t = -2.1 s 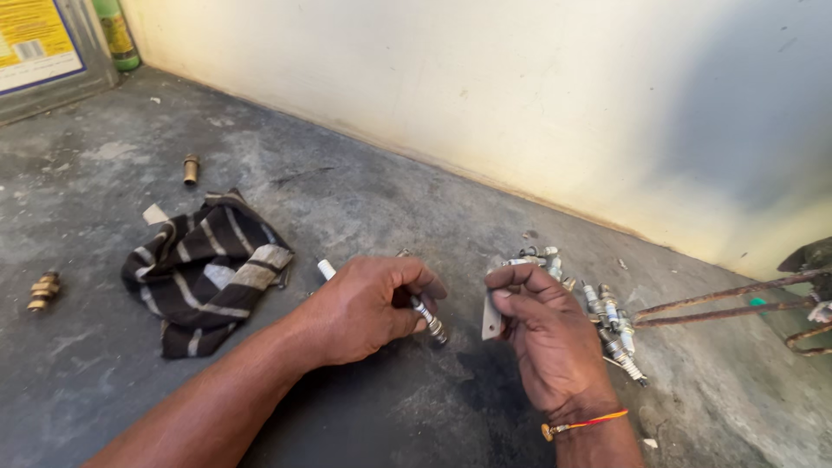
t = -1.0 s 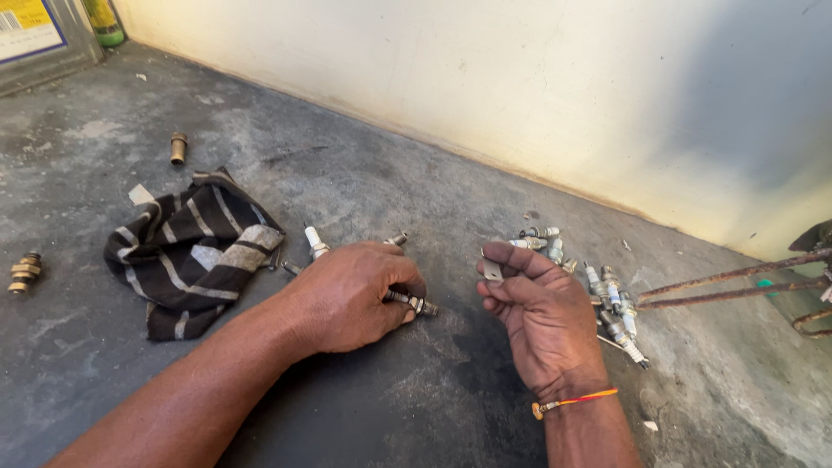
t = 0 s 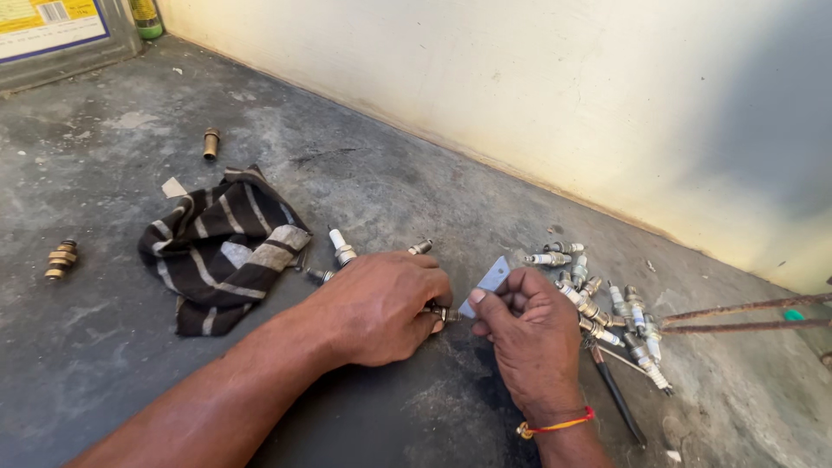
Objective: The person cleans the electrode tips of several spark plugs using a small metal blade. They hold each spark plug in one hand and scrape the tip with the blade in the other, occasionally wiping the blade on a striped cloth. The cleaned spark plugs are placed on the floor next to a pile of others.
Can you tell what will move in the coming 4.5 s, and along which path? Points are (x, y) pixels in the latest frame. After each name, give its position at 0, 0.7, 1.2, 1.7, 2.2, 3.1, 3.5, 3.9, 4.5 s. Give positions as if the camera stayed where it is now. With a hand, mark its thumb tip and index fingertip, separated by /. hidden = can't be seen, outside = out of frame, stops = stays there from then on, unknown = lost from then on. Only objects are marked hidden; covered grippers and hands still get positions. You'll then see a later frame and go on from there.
spark plug with dark tip: (439, 312) (449, 300) (474, 291) (456, 298) stops
small flat metal blade: (485, 286) (495, 287) (511, 276) (512, 276) (490, 292) (476, 300) stops
left hand: (433, 322)/(435, 310) (442, 310)/(441, 295) (466, 311)/(484, 264) (457, 319)/(451, 296) (455, 315)/(443, 295) (457, 315)/(442, 302) (459, 315)/(435, 298) stops
right hand: (478, 292)/(486, 292) (484, 291)/(495, 296) (495, 280)/(502, 290) (511, 277)/(499, 284) (498, 302)/(488, 303) (483, 302)/(478, 316) (479, 294)/(475, 317) (490, 298)/(479, 311) (486, 297)/(477, 314)

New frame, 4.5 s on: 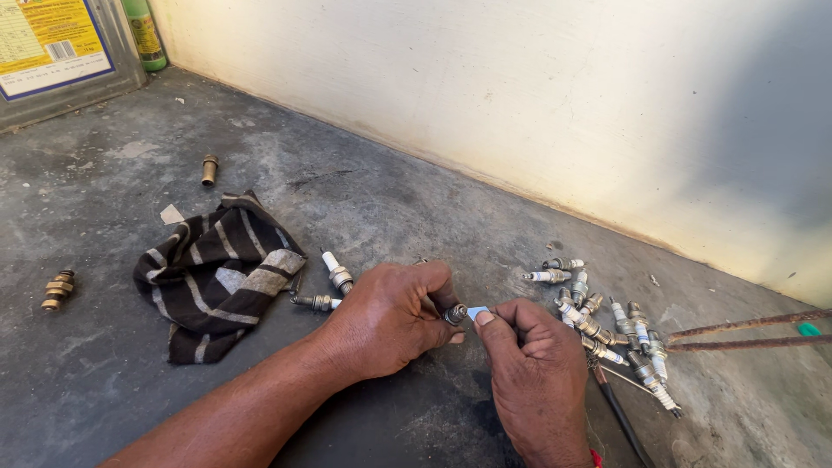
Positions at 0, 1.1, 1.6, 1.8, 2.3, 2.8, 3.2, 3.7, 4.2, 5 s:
spark plug with dark tip: (454, 313) (456, 304) (474, 321) (470, 319) (486, 321) (493, 319) (491, 314) (499, 320) (495, 320) (489, 321)
small flat metal blade: (477, 313) (508, 311) (518, 330) (508, 332) (512, 319) (519, 315) (510, 316) (517, 318) (512, 315) (508, 317)
left hand: (456, 335)/(432, 315) (455, 324)/(464, 299) (476, 341)/(487, 317) (462, 351)/(461, 323) (487, 345)/(499, 311) (490, 343)/(500, 314) (492, 336)/(506, 311) (496, 338)/(510, 315) (491, 337)/(515, 309) (498, 346)/(478, 327)
right hand: (483, 314)/(474, 332) (521, 313)/(510, 319) (531, 338)/(524, 346) (519, 339)/(519, 345) (518, 320)/(515, 328) (523, 314)/(523, 323) (516, 316)/(519, 323) (525, 309)/(527, 312) (520, 312)/(525, 316) (515, 318)/(520, 324)

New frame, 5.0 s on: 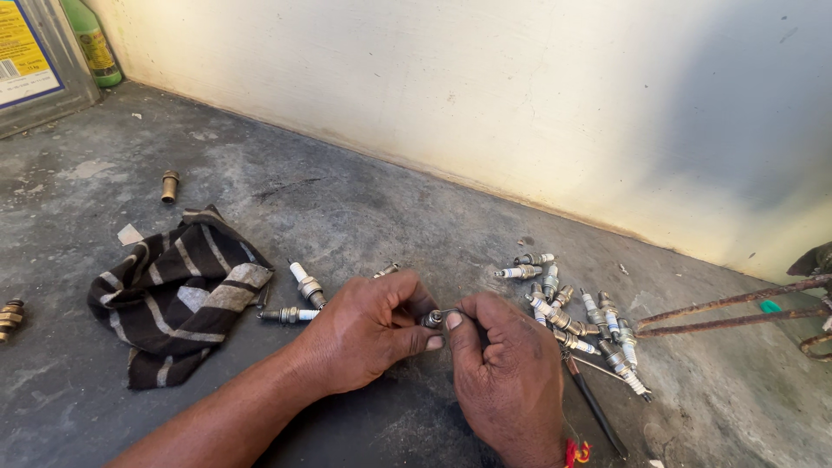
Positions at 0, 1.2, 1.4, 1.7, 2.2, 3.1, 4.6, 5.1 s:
left hand: (441, 343)/(423, 326) (431, 332)/(439, 319) (431, 333)/(442, 320) (431, 331)/(444, 322) (428, 324)/(447, 322) (434, 338)/(447, 320) (435, 351)/(435, 328) (436, 349)/(426, 326)

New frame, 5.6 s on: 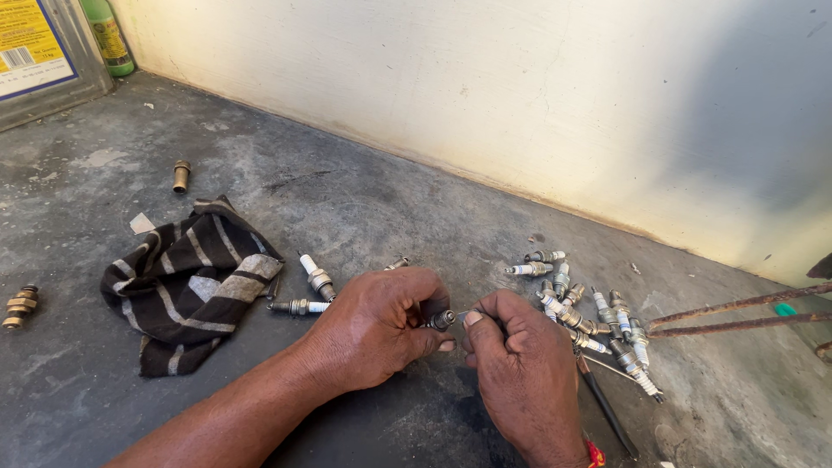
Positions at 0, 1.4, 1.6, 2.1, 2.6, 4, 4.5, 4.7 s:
spark plug with dark tip: (439, 320) (439, 319) (433, 305) (432, 339) (424, 323) (421, 328) (422, 345) (419, 344)
small flat metal blade: (464, 313) (460, 315) (444, 329) (467, 317) (477, 327) (442, 310) stops
black cable piece with bare wire tip: (606, 408) (606, 408) (606, 408) (606, 408) (606, 408) (559, 382) (528, 362) (457, 337)
left hand: (449, 348)/(430, 322) (445, 348)/(425, 314) (439, 331)/(425, 310) (425, 368)/(423, 329) (421, 333)/(417, 313) (419, 344)/(414, 319) (418, 358)/(414, 335) (418, 358)/(414, 339)
right hand: (468, 309)/(469, 320) (465, 309)/(461, 336) (460, 323)/(455, 347) (479, 319)/(478, 308) (478, 322)/(479, 316) (583, 393)/(600, 384) (528, 371)/(541, 360) (470, 342)/(474, 327)

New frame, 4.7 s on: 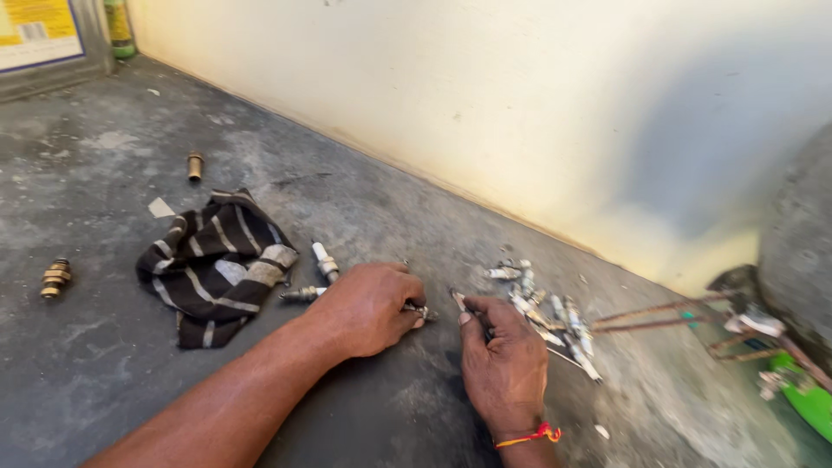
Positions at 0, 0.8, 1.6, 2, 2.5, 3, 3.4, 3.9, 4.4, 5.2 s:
spark plug with dark tip: (421, 312) (412, 280) stops
black cable piece with bare wire tip: (462, 304) (429, 287) stops
left hand: (420, 324)/(416, 307) (410, 291)/(401, 280) (413, 267)/(384, 274) (404, 276)/(389, 267) (406, 271)/(377, 280) (407, 273)/(387, 268) (407, 266)/(374, 279) (409, 274)/(382, 275) (405, 264)/(375, 283) (409, 265)/(380, 286)
right hand: (469, 311)/(472, 298) (443, 301)/(440, 293) (443, 300)/(442, 295) (442, 300)/(437, 288) (442, 307)/(436, 298) (440, 304)/(436, 295) (438, 307)/(436, 300) (441, 302)/(436, 296) (441, 309)/(437, 305) (439, 305)/(438, 302)

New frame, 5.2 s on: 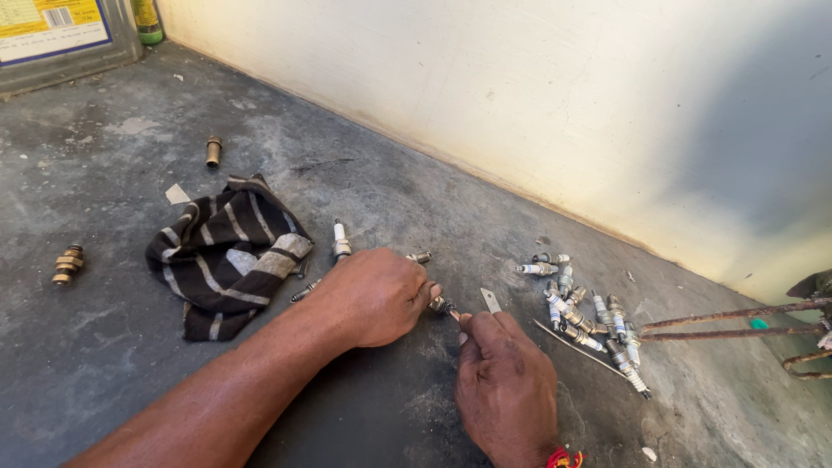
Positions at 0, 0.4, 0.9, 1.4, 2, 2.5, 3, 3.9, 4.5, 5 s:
spark plug with dark tip: (437, 303) (440, 299) (445, 272) (442, 261) (436, 295) (427, 294) (434, 297) (436, 300) (439, 305) (441, 297)
black cable piece with bare wire tip: (456, 316) (457, 311) (499, 297) (472, 329) (489, 308) (492, 324) (463, 310) (457, 308) (456, 311) (458, 323)
left hand: (438, 289)/(407, 309) (435, 295)/(408, 294) (445, 263)/(414, 273) (436, 247)/(416, 251) (439, 276)/(410, 277) (419, 290)/(417, 283) (422, 297)/(428, 288) (429, 302)/(420, 299) (438, 305)/(413, 303) (439, 289)/(420, 293)
right hand: (468, 332)/(466, 329) (472, 331)/(468, 323) (512, 310)/(512, 297) (477, 338)/(481, 326) (495, 313)/(502, 309) (486, 323)/(495, 307) (470, 313)/(471, 304) (469, 321)/(469, 311) (468, 327)/(468, 320) (470, 333)/(472, 320)

